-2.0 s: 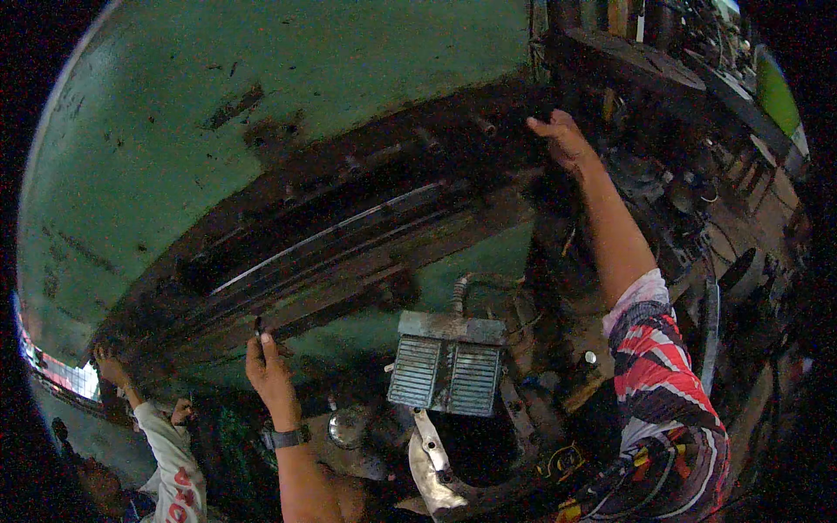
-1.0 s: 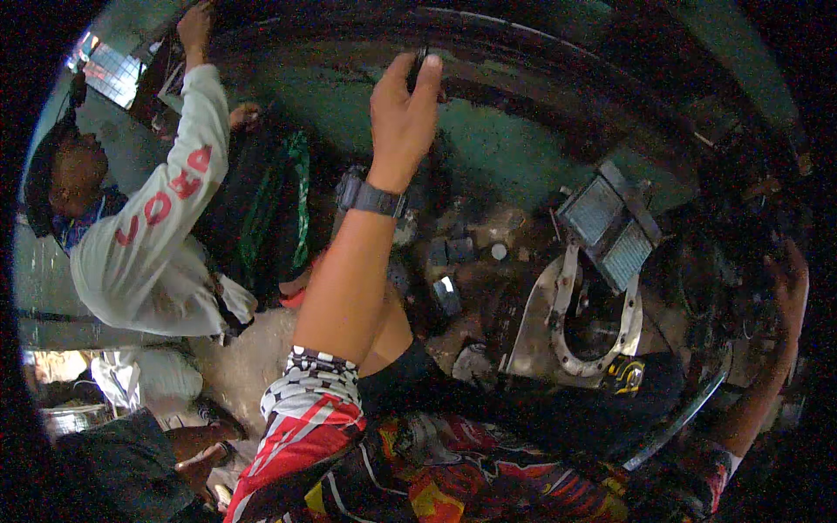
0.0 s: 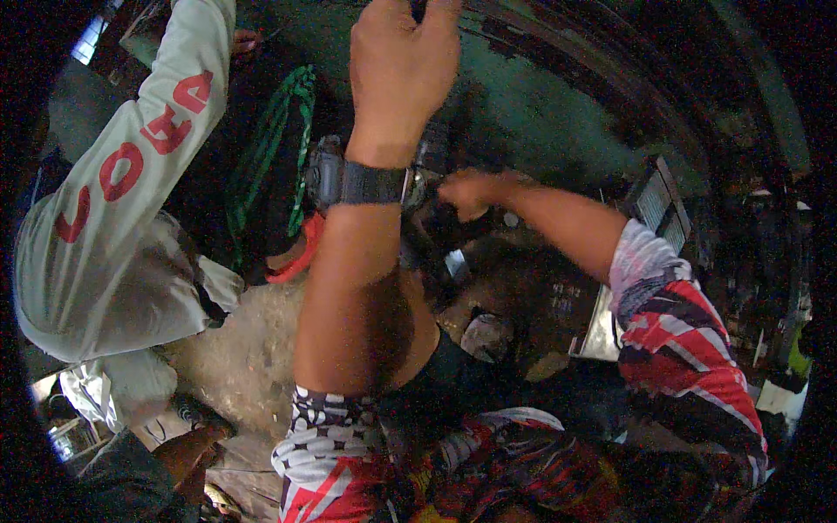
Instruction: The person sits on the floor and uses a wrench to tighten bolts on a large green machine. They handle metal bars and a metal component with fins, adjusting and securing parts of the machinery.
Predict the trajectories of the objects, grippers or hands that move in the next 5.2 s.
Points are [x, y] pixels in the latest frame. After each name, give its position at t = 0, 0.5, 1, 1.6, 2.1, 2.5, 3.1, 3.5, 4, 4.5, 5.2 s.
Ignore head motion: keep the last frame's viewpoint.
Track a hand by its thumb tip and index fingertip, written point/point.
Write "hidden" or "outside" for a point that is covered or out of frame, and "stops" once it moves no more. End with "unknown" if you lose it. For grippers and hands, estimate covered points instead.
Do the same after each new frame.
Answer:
black hex key wrench: [418, 9] outside outside [409, 17] outside outside outside outside outside outside outside
left hand: outside/[441, 8] outside outside outside/[439, 22] outside outside outside outside outside outside outside
right hand: [463, 204]/[449, 191] [489, 225]/[482, 214] [509, 241]/[505, 230] [470, 78]/[485, 80] outside outside outside outside outside outside outside

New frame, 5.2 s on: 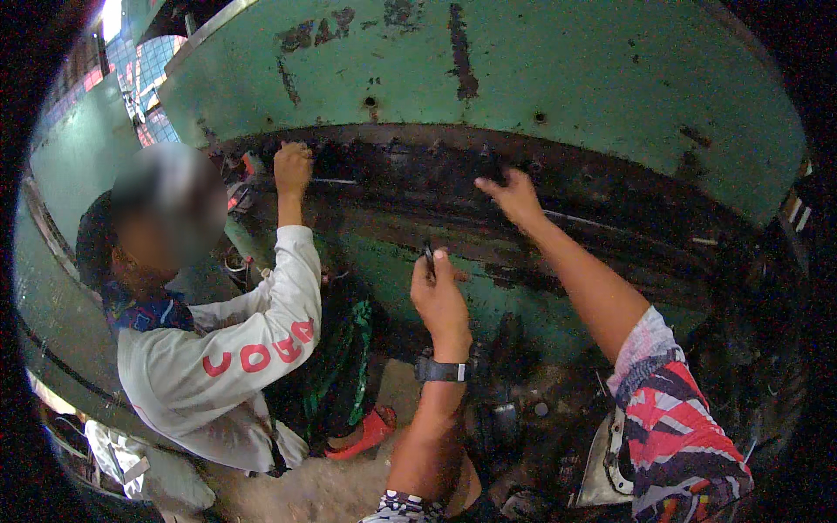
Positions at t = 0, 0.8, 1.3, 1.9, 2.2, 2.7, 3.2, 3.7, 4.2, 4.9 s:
black hex key wrench: [429, 260] [445, 278] [374, 160] [338, 145] [330, 150] [319, 159] [435, 272] [361, 187] [348, 172] [400, 170]
left hand: [435, 253]/[446, 263] [445, 262]/[450, 272] [383, 157]/[366, 163] [341, 142]/[327, 154] [310, 150]/[308, 168] [321, 151]/[318, 172] [435, 262]/[446, 272] [372, 193]/[369, 183] [361, 178]/[362, 174] [403, 183]/[408, 185]
right hand: [478, 183]/[497, 178] [471, 178]/[483, 179] [470, 184]/[486, 190] [472, 175]/[482, 176] [451, 178]/[463, 179] [450, 187]/[462, 187] [453, 168]/[464, 162] [457, 168]/[475, 170] [482, 179]/[497, 180] [541, 188]/[559, 194]

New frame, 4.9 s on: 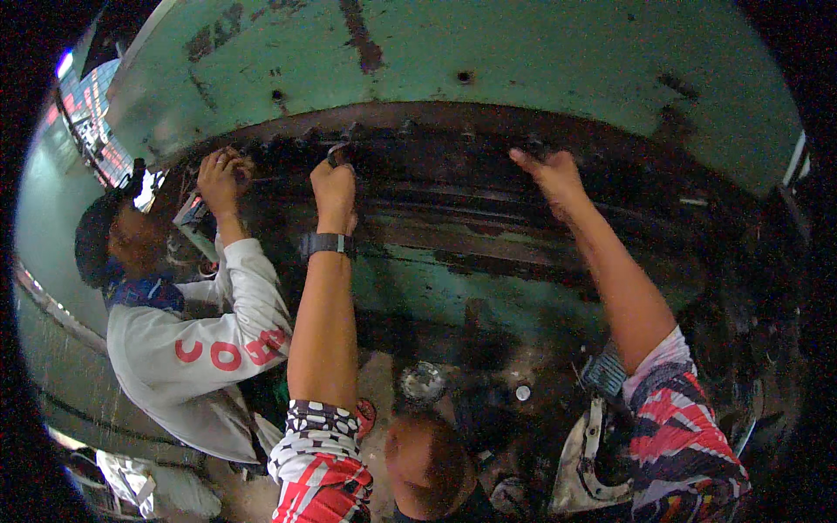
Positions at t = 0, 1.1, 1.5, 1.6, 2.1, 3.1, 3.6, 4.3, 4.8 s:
black hex key wrench: [336, 154] [378, 167] [393, 166] [391, 165] [370, 270] [415, 224] [422, 238] [430, 237] [400, 208]
left hand: [342, 169]/[347, 171] [388, 183]/[390, 178] [404, 177]/[409, 175] [396, 182]/[401, 178] [386, 272]/[380, 254] [428, 223]/[430, 212] [437, 241]/[443, 232] [442, 240]/[450, 232] [408, 198]/[411, 195]
right hand: [506, 158]/[531, 162] [530, 173]/[556, 172] [555, 172]/[583, 172] [550, 176]/[579, 172] [554, 183]/[579, 170] [647, 248]/[646, 235] [656, 280]/[657, 269] [655, 283]/[654, 273] [643, 246]/[649, 235]

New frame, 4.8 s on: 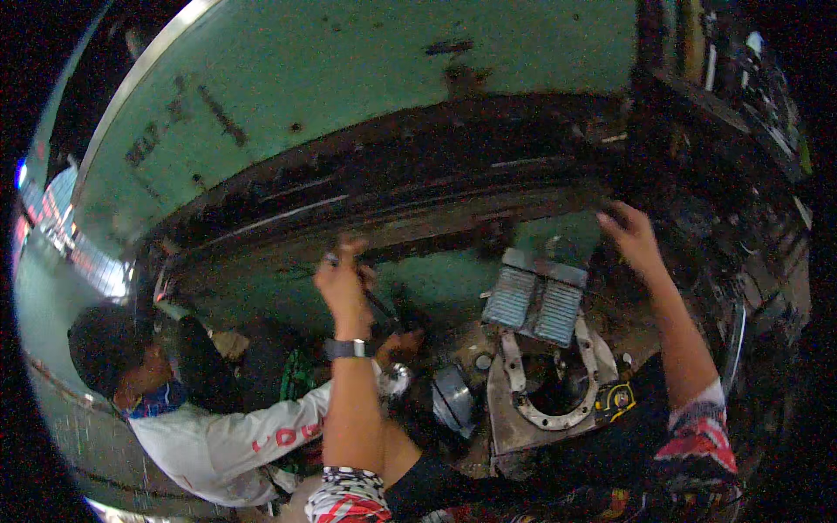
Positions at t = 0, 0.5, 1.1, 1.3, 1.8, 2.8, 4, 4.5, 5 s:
black hex key wrench: [335, 261] [298, 196] [339, 198] [397, 184] [391, 206] [380, 305] [382, 298] [369, 309] [376, 305]
left hand: [340, 250]/[343, 245] [317, 186]/[316, 184] [364, 196]/[364, 191] [413, 187]/[409, 182] [410, 206]/[401, 192] [394, 299]/[392, 280] [397, 292]/[396, 273] [389, 298]/[388, 280] [397, 294]/[394, 274]
right hand: [592, 220]/[595, 206] [449, 143]/[474, 136] [515, 153]/[528, 151] [557, 152]/[569, 148] [566, 168]/[572, 158] [570, 123]/[564, 137] [564, 126]/[572, 146] [550, 132]/[559, 146] [552, 126]/[550, 141]

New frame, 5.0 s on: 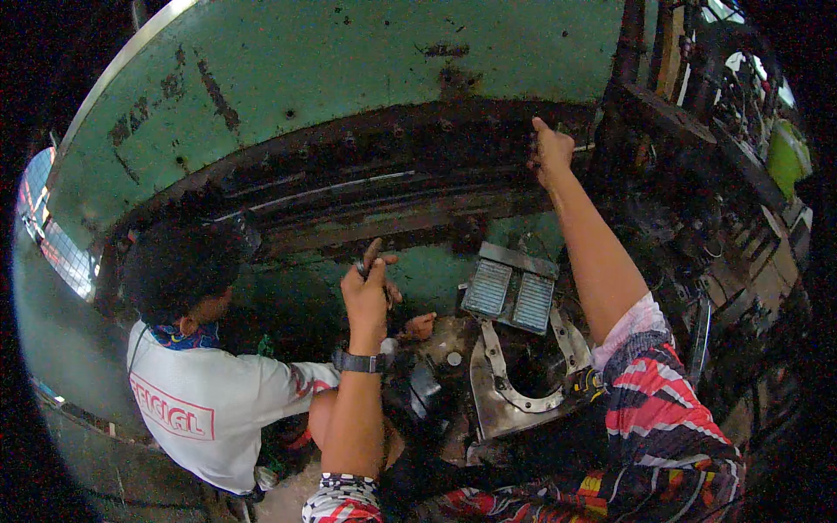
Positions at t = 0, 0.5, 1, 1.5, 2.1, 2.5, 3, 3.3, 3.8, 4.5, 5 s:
black hex key wrench: [364, 269] [373, 265] [405, 244] [465, 258] [455, 274] [484, 307] [483, 321] [481, 323] [486, 321] stops
ribbed metal double foot pedal: [511, 288] [511, 288] [511, 288] [511, 288] [511, 288] [511, 288] [533, 334] [531, 335] [531, 331] [540, 330] [543, 333]
left hand: [385, 258]/[384, 242] [395, 252]/[397, 238] [418, 239]/[418, 223] [479, 263]/[480, 244] [470, 272]/[468, 271] [511, 305]/[490, 306] [506, 330]/[493, 315] [503, 333]/[489, 319] [506, 330]/[496, 314] [511, 330]/[497, 315] [514, 334]/[502, 318]
right hand: [537, 119]/[535, 134] [465, 118]/[482, 127] [507, 97]/[516, 115] [533, 121]/[543, 137] [581, 196]/[586, 180] [570, 327]/[575, 313] [599, 326]/[601, 317] [600, 328]/[601, 319] [594, 327]/[594, 321] [602, 327]/[604, 321] [603, 330]/[605, 324]

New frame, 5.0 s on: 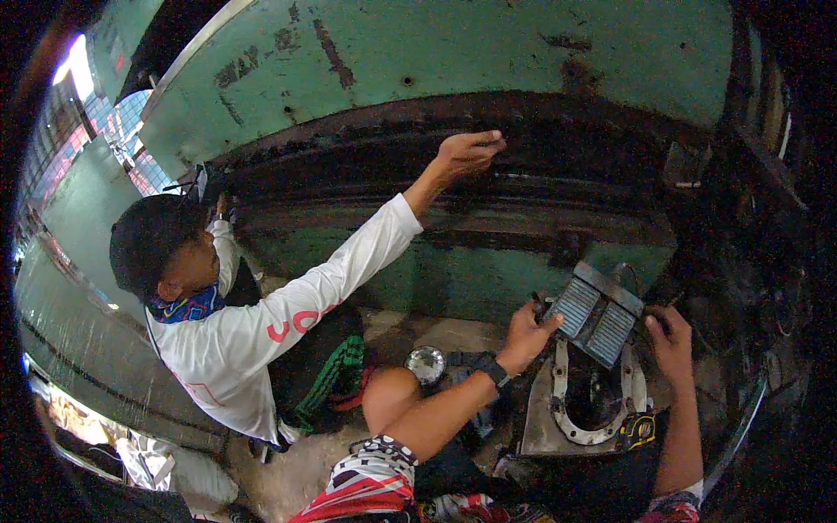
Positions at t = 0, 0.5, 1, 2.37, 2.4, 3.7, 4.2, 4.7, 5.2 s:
black hex key wrench: [539, 307] [540, 307] [540, 307] [526, 306] [528, 307] [533, 326] [527, 316] [519, 320] [519, 318]
left hand: [562, 319]/[551, 303] [562, 317]/[547, 299] [564, 316]/[552, 305] [553, 312]/[539, 305] [554, 313]/[540, 306] [560, 330]/[549, 334] [554, 321]/[549, 319] [545, 323]/[542, 321] [545, 321]/[541, 320]
right hand: [653, 320]/[654, 314] [653, 322]/[654, 315] [652, 324]/[652, 317] [653, 325]/[658, 320] [653, 326]/[659, 321] [610, 367]/[624, 351] [604, 361]/[621, 335] [595, 362]/[610, 348] [595, 361]/[611, 343]

